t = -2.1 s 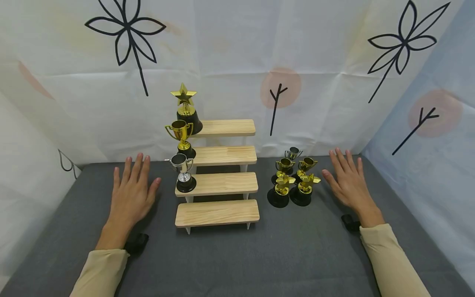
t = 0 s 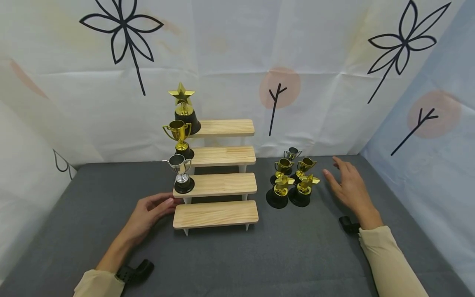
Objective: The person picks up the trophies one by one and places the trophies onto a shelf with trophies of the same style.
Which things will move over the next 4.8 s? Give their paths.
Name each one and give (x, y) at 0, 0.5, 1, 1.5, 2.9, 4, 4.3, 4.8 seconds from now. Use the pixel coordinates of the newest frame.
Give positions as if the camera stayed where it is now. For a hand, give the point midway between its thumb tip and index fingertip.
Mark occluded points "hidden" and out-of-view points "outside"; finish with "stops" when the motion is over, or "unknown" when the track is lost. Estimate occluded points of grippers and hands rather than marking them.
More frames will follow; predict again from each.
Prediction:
left hand: (175, 198) (175, 210) (177, 218) stops
right hand: (330, 165) (329, 164) (328, 164) (326, 165) (314, 186) (303, 192) stops

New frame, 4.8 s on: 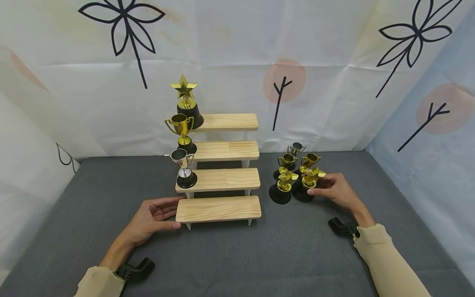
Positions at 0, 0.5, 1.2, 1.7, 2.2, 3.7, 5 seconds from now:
gold star trophy with black base: (309, 183) (311, 179) (316, 171) (320, 167) (321, 157) (288, 128) (263, 106)
right hand: (309, 189) (309, 183) (314, 175) (317, 169) (319, 160) (286, 131) (260, 108)

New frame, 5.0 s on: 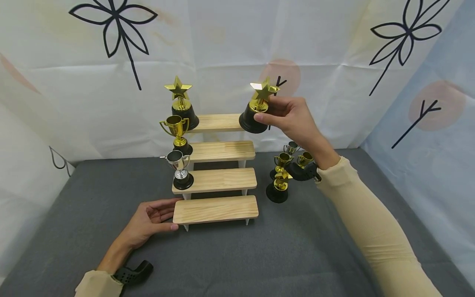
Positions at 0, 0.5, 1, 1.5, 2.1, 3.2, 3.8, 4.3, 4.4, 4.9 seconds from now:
gold star trophy with black base: (258, 106) (245, 103) (233, 103) (228, 102) (223, 102) (217, 105) (213, 104) stops
right hand: (255, 108) (241, 105) (229, 105) (224, 103) (220, 103) (214, 107) (210, 106) stops

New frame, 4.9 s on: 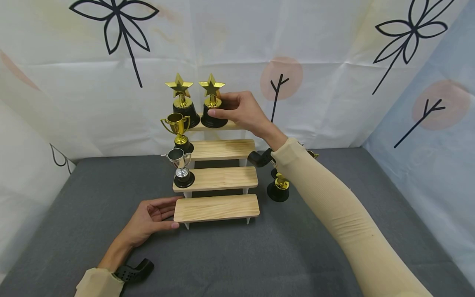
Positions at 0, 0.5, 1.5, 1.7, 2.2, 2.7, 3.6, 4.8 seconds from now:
right hand: (208, 105) (208, 104) (227, 104) (232, 105) (250, 110) (265, 121) (284, 146) (289, 172)

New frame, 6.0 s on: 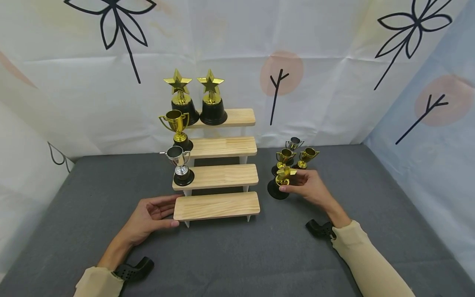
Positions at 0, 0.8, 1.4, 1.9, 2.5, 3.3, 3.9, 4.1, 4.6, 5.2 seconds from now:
gold star trophy with black base: (282, 181) (282, 181) (282, 181) (284, 178) (289, 173) (297, 162) (301, 150) (301, 143) (291, 129) (276, 113)
right hand: (281, 184) (279, 186) (279, 185) (281, 184) (285, 176) (292, 166) (295, 154) (294, 147) (287, 132) (272, 115)

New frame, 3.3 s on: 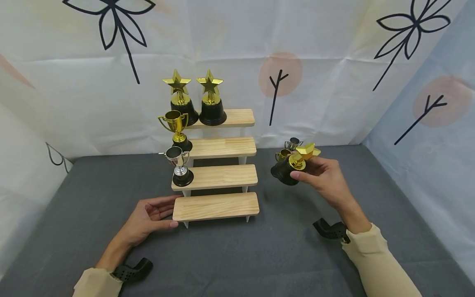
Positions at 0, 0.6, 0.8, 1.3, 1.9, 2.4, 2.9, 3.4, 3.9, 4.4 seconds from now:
gold star trophy with black base: (297, 163) (300, 151) (300, 143) (291, 130) (276, 113) (264, 103) (252, 100) (245, 99) stops
right hand: (291, 167) (294, 154) (294, 147) (286, 133) (271, 116) (259, 106) (246, 103) (239, 103) stops

